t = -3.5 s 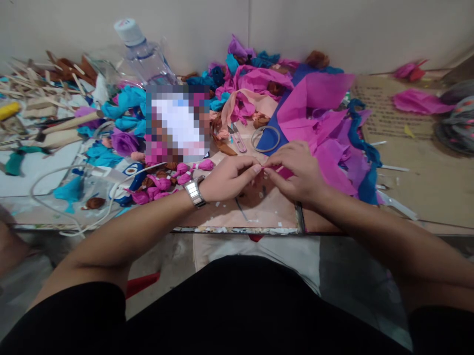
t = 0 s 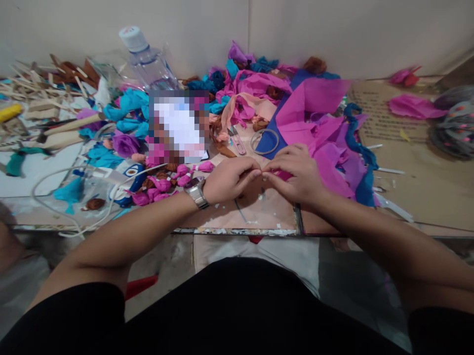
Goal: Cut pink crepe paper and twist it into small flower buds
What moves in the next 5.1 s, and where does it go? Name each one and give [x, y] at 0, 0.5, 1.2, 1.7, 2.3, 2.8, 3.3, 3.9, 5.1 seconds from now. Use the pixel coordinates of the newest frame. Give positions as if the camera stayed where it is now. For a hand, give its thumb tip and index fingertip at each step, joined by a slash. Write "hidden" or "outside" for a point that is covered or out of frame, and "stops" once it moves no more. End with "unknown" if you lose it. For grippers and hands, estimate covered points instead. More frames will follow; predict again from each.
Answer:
left hand: [263, 172]/[259, 177] [257, 175]/[258, 175] [260, 174]/[259, 175] [267, 170]/[256, 185] [263, 165]/[255, 178] [266, 168]/[258, 173] [265, 168]/[261, 169] [266, 173]/[254, 169] [265, 170]/[260, 170]

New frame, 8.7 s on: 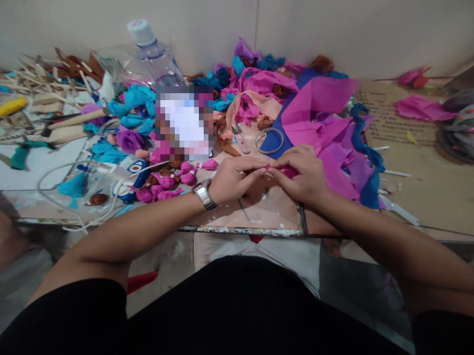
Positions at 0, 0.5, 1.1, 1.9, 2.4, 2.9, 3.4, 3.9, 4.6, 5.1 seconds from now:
left hand: [269, 172]/[274, 167] [268, 169]/[270, 169] [268, 170]/[272, 169] [268, 168]/[268, 173] stops
right hand: [267, 169]/[271, 171] [265, 170]/[268, 162] [265, 171]/[269, 168] [265, 170]/[265, 168] [268, 169]/[267, 169] stops

